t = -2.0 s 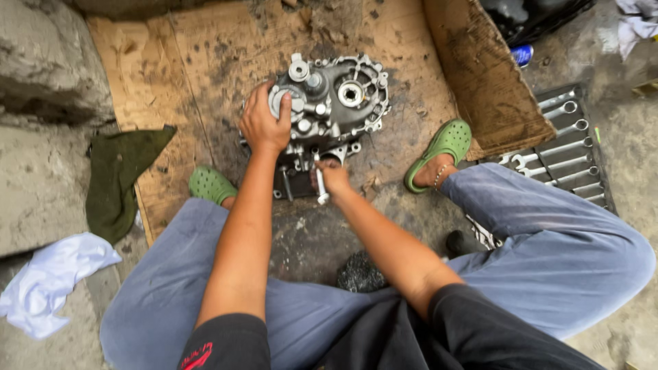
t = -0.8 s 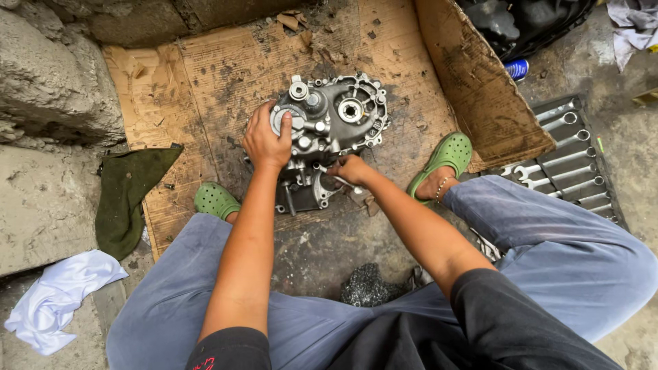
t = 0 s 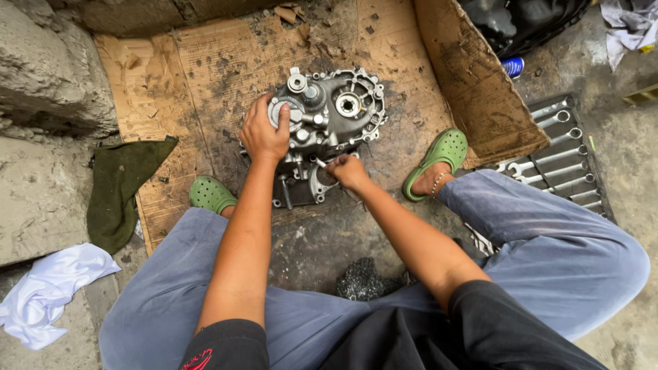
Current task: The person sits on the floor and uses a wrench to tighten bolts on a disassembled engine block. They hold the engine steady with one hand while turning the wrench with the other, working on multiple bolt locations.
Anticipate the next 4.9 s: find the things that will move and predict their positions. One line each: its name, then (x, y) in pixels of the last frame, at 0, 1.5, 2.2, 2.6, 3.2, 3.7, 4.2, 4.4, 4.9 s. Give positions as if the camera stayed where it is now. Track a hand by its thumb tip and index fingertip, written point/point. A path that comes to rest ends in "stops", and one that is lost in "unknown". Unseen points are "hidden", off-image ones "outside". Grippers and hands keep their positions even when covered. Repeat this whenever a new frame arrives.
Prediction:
small silver combination wrench: (333, 173) (333, 169) (326, 185) (313, 187) (333, 171) (319, 187) (327, 175) (333, 171) (332, 167)
right hand: (321, 163)/(324, 169) (318, 163)/(325, 167) (311, 167)/(312, 170) (307, 170)/(306, 172) (318, 166)/(330, 171) (309, 167)/(311, 175) (317, 171)/(319, 176) (321, 165)/(332, 167) (318, 163)/(330, 166)

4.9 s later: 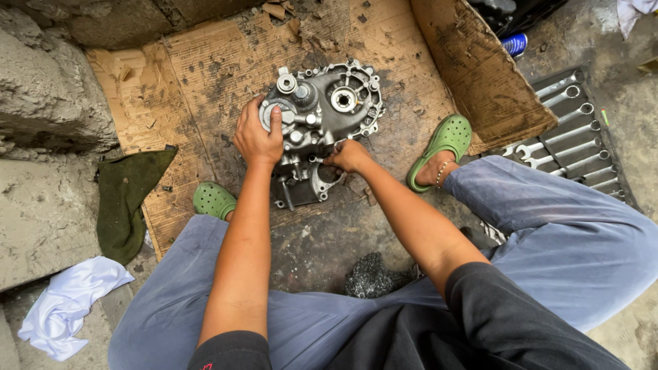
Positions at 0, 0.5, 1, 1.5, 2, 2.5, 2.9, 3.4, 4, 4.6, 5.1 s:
small silver combination wrench: (333, 163) (307, 184) (334, 165) (327, 180) (321, 181) (332, 161) (315, 186) (331, 170) (333, 163) (308, 183) (334, 161)
right hand: (319, 161)/(332, 163) (305, 165)/(305, 169) (323, 162)/(333, 164) (313, 165)/(315, 170) (314, 171)/(316, 173) (320, 161)/(334, 158) (308, 163)/(307, 167) (321, 162)/(327, 168) (317, 162)/(327, 164) (306, 164)/(307, 173) (326, 160)/(340, 165)

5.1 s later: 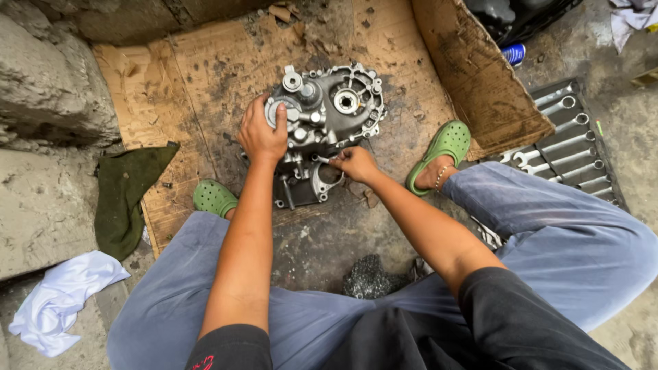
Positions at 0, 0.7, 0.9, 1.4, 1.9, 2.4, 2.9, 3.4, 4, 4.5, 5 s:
small silver combination wrench: (334, 162) (335, 160) (335, 157) (334, 158) (304, 180) (343, 173) (383, 177) (361, 185) (345, 163) (335, 162) (311, 187)
left hand: (282, 105)/(266, 94) (282, 106)/(266, 96) (283, 106)/(267, 94) (282, 106)/(266, 95) (281, 103)/(265, 93) (284, 100)/(267, 89) (286, 98)/(266, 85) (285, 94)/(264, 81) (285, 97)/(261, 90) (287, 103)/(263, 96) (286, 103)/(263, 95)
right hand: (326, 161)/(340, 166) (327, 162)/(341, 161) (327, 158)/(340, 159) (325, 161)/(338, 163) (304, 163)/(303, 165) (338, 172)/(343, 170) (381, 179)/(384, 174) (351, 187)/(356, 183) (336, 162)/(346, 163) (320, 162)/(331, 169) (306, 170)/(307, 173)

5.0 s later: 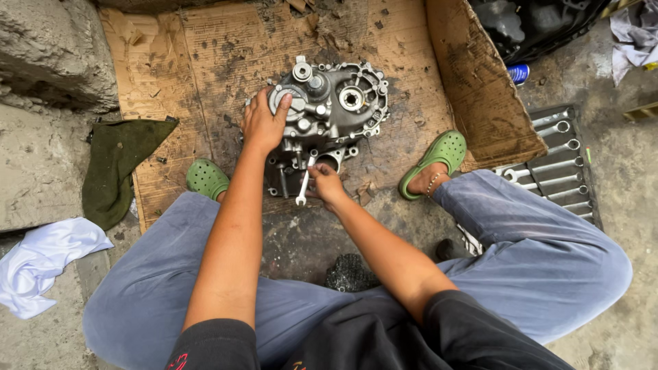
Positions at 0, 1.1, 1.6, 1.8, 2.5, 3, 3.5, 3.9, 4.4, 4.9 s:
small silver combination wrench: (306, 179) (305, 175) (332, 159) (332, 156) (325, 176) (331, 162) (332, 160) (333, 154) (332, 153) (333, 163)
right hand: (304, 161)/(304, 165) (305, 152)/(304, 155) (322, 155)/(331, 158) (316, 152)/(327, 153) (316, 160)/(314, 163) (317, 153)/(322, 159) (317, 154)/(323, 158) (323, 153)/(332, 158) (322, 153)/(331, 158) (314, 155)/(320, 159)

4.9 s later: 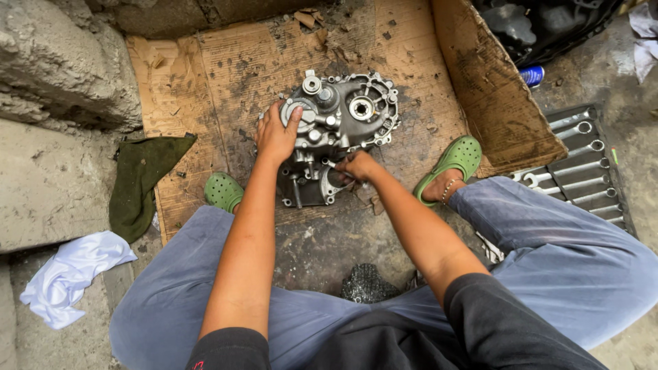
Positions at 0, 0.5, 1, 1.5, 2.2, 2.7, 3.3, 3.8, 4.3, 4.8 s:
small silver combination wrench: (345, 173) (325, 189) (344, 168) (345, 168) (342, 182) (315, 189) (346, 164) (318, 185) (342, 183) (347, 168)
right hand: (327, 165)/(333, 169) (318, 167)/(317, 171) (331, 164)/(338, 170) (329, 163)/(337, 170) (325, 164)/(327, 171) (313, 165)/(312, 169) (331, 163)/(341, 169) (319, 161)/(315, 167) (330, 166)/(333, 170) (333, 166)/(344, 170)

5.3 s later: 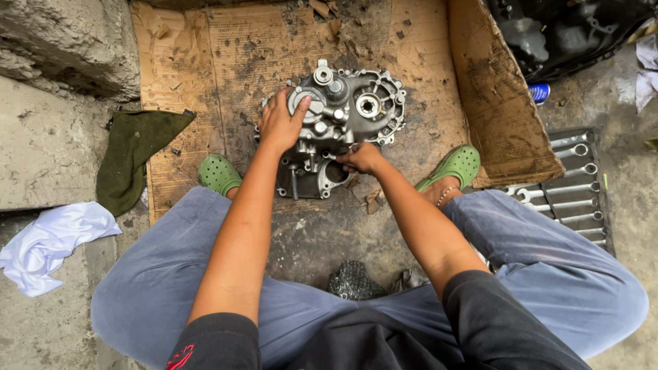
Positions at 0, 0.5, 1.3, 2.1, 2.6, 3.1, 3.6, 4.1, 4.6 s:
small silver combination wrench: (344, 159) (310, 184) (346, 165) (344, 160) (315, 178) (343, 157) (344, 160) (316, 178) (345, 157)
right hand: (331, 158)/(342, 164) (311, 157)/(310, 160) (329, 159)/(340, 164) (332, 156)/(338, 161) (311, 156)/(308, 161) (333, 155)/(346, 157) (333, 160)/(345, 165) (318, 168)/(310, 167) (334, 152)/(350, 160)

